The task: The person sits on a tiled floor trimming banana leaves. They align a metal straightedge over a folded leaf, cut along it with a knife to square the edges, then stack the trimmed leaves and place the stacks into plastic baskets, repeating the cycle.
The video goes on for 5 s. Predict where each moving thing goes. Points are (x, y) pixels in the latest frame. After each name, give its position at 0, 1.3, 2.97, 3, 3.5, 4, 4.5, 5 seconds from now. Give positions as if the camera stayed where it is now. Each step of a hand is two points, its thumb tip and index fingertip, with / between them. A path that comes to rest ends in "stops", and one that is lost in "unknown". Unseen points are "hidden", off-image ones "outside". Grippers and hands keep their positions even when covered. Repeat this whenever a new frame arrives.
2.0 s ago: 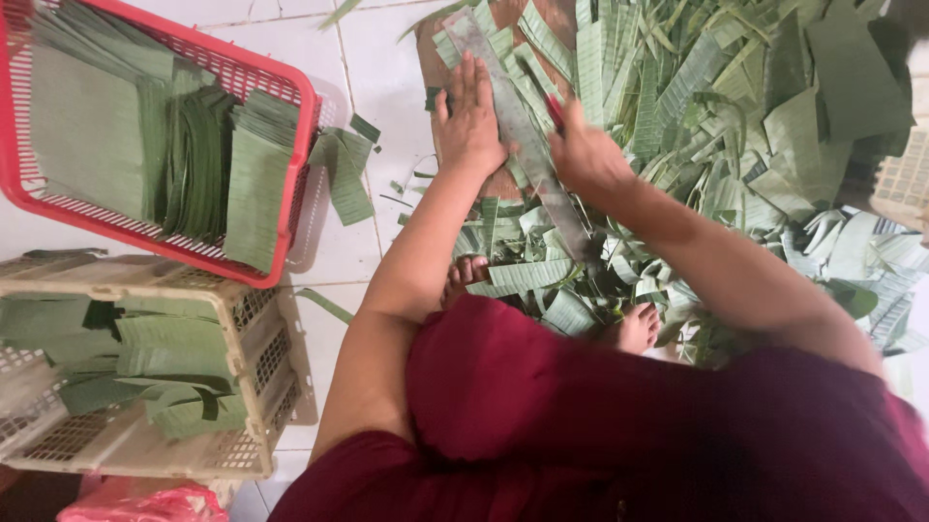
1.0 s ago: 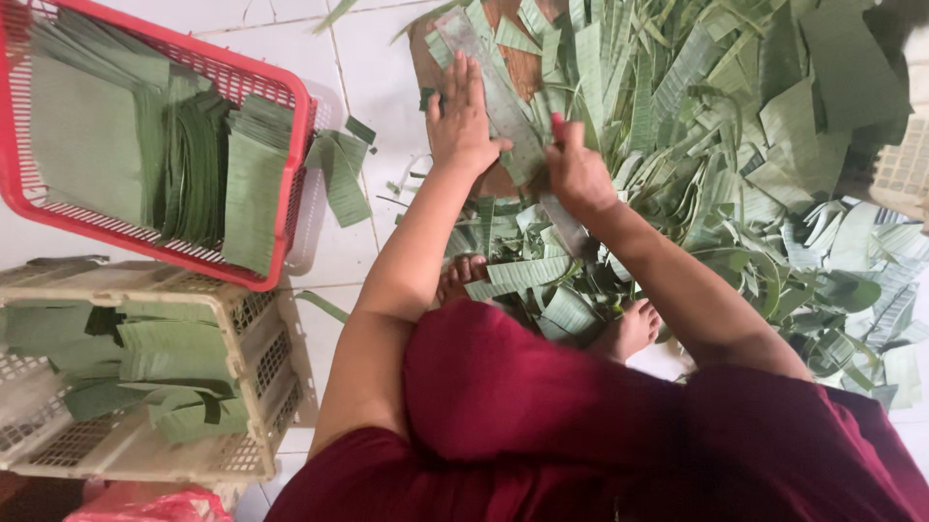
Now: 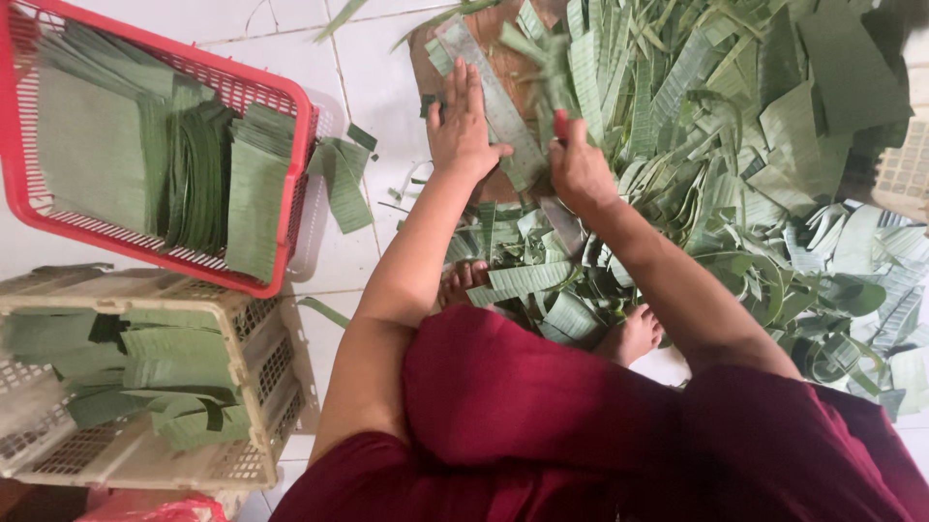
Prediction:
red utility knife: (560, 125) (629, 115) stops
metal straightedge: (514, 136) (571, 107) stops
small bundle of narrow leaf pieces: (488, 90) (495, 58) (70, 330) (70, 330) (70, 330) hidden hidden hidden
left hand: (510, 151)/(469, 66) (536, 149)/(502, 50) (35, 355)/(27, 387) (36, 335)/(17, 372) (478, 136)/(469, 91) (466, 92)/(451, 68) (502, 141)/(451, 48) (508, 144)/(457, 51)
right hand: (547, 149)/(563, 137) (507, 90)/(547, 57) unknown

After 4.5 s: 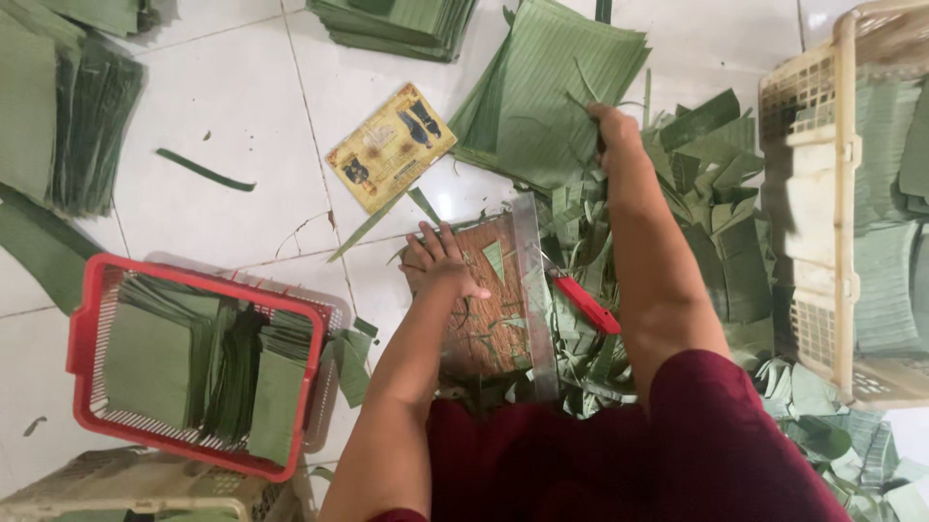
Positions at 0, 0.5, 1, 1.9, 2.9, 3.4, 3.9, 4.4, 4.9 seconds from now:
stack of ribbed banana leaf sheets: (549, 99) (542, 83) (578, 152) (464, 286) (478, 291) stops
large beige plastic crate of leaves: (856, 210) (856, 210) (856, 210) (856, 210) (864, 272) (879, 254) stops
rectangular cut leaf piece: hidden hidden hidden hidden (781, 162) (784, 149) (783, 161) (787, 168) (798, 167)
left hand: (489, 296)/(440, 225) (494, 297)/(445, 227) (480, 251)/(446, 210) (426, 305)/(424, 282) (589, 293)/(613, 241) (637, 329)/(636, 239) (626, 339)/(622, 252) stops
right hand: (586, 96)/(588, 107) (591, 87)/(601, 51) (638, 125)/(655, 93) (512, 287)/(527, 253) (711, 283)/(724, 281) (713, 169)/(743, 159) (758, 177)/(807, 146) (740, 180)/(797, 151) (839, 190)/(903, 163)

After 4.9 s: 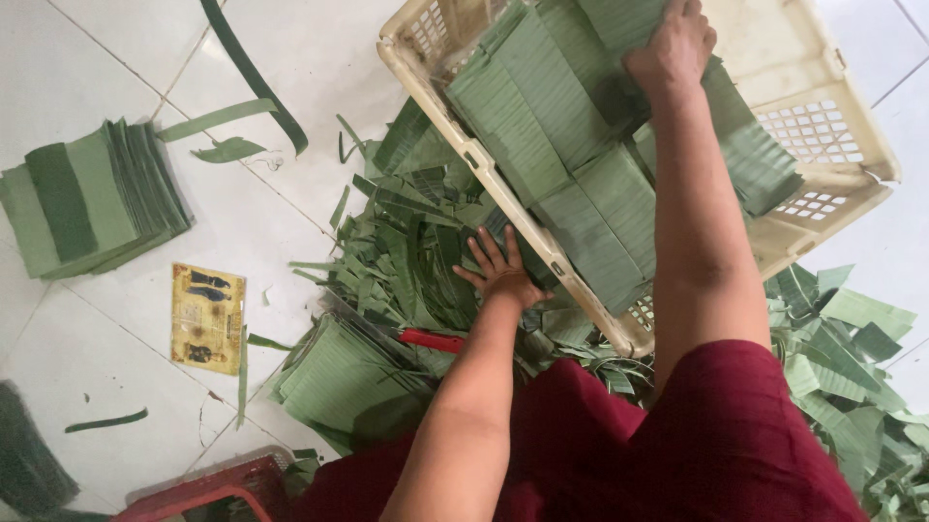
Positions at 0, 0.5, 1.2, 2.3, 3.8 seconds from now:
stack of ribbed banana leaf sheets: (348, 384) (348, 384) (348, 384) (348, 384) (370, 367)
large beige plastic crate of leaves: (639, 152) (639, 152) (639, 152) (551, 228) (500, 401)
left hand: (554, 296)/(503, 224) (554, 297)/(505, 226) (556, 297)/(505, 227) (543, 232)/(522, 190) (381, 364)/(350, 343)
right hand: (633, 51)/outside (628, 45)/outside (553, 93)/(579, 35) (494, 147)/(480, 116) (419, 322)/(415, 275)

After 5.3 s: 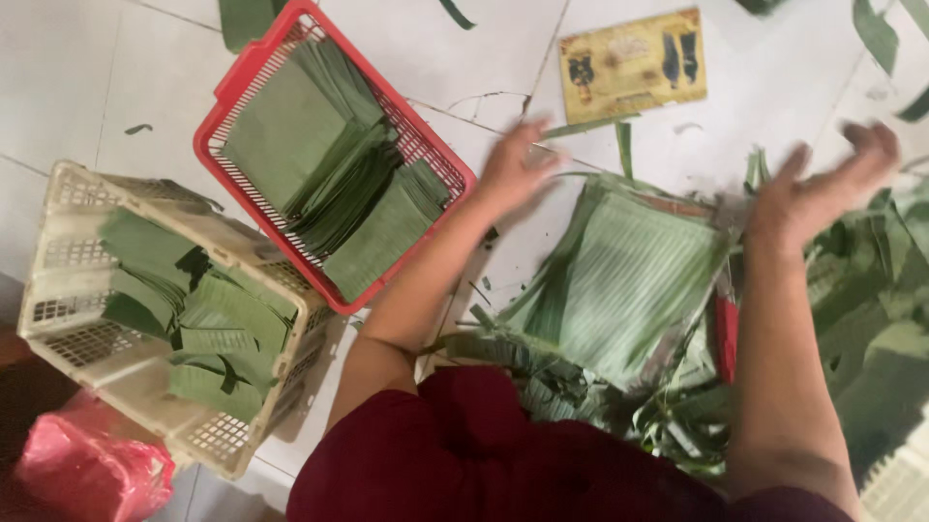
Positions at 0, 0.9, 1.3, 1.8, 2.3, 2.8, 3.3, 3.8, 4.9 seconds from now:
left hand: (563, 157)/(546, 116) (527, 94)/(428, 86) (532, 114)/(440, 104) (532, 121)/(441, 114) (535, 127)/(445, 122) (535, 131)/(443, 125) (534, 121)/(440, 113) (526, 121)/(451, 116) (529, 126)/(448, 124)
right hand: (792, 168)/(841, 135) (563, 161)/(573, 114) (570, 179)/(582, 135) outside outside outside outside (653, 54)/(686, 25) outside

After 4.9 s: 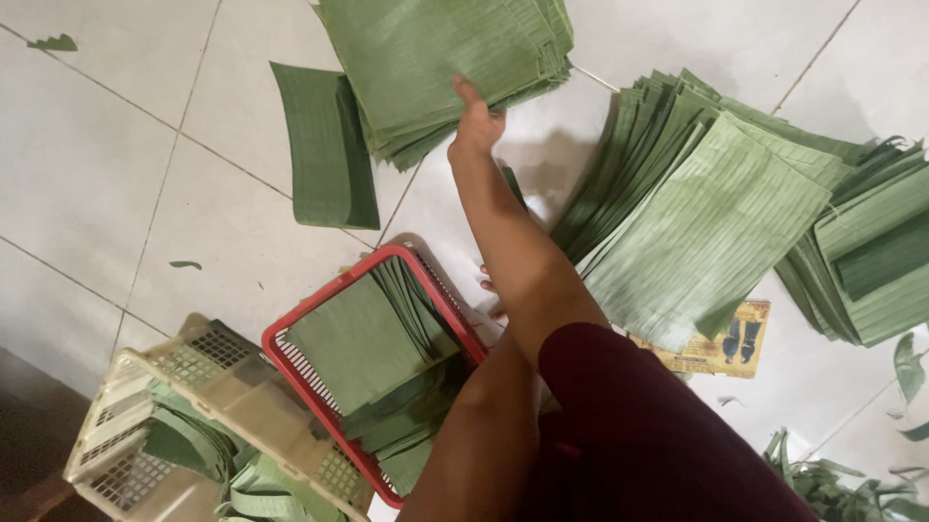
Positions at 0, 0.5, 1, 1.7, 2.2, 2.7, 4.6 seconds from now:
stack of wide banana leaf sheets: (443, 65) (460, 69) (451, 137) (803, 427) (779, 420) stops
single dark green leaf sheet: (327, 148) (327, 148) (327, 148) (327, 148) (327, 148) (339, 213) hidden
left hand: (571, 274)/(490, 252) (556, 259)/(473, 238) (549, 258)/(470, 238) (552, 240)/(480, 230) (577, 266)/(502, 234) (591, 273)/(506, 239) (536, 240)/(448, 212)
right hand: (457, 38)/(498, 41) (478, 40)/(542, 28) (548, 141)/(574, 100) (803, 443)/(837, 426) unknown

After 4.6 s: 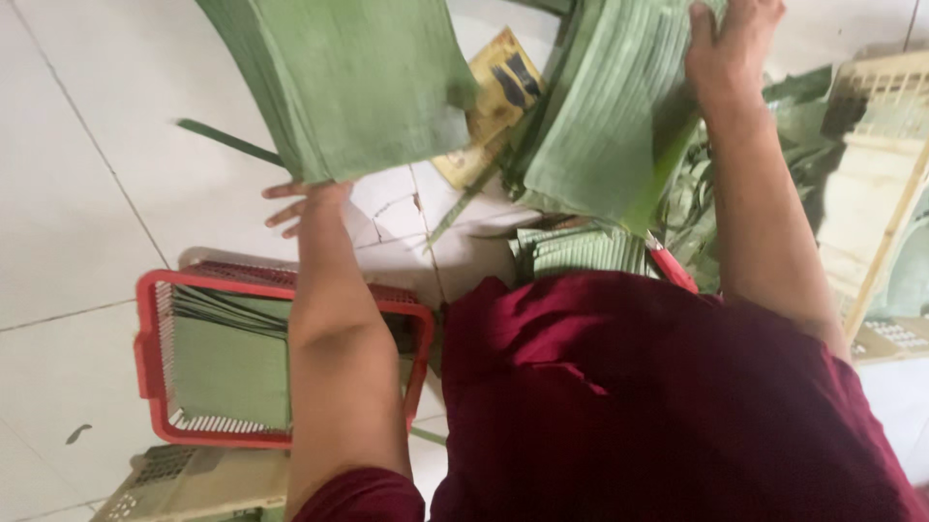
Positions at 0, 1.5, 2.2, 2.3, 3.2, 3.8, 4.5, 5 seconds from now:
stack of wide banana leaf sheets: (617, 109) (617, 109) (617, 109) (617, 109) (585, 65) (571, 71) stops
single dark green leaf sheet: hidden hidden hidden (584, 122) (564, 65) (540, 71) stops
left hand: (352, 153)/(263, 197) (505, 457)/(505, 407) (464, 343)/(459, 328) (461, 339)/(449, 314) (525, 96)/(467, 61) (516, 114)/(450, 63) (514, 118)/(462, 77) (514, 119)/(462, 77)

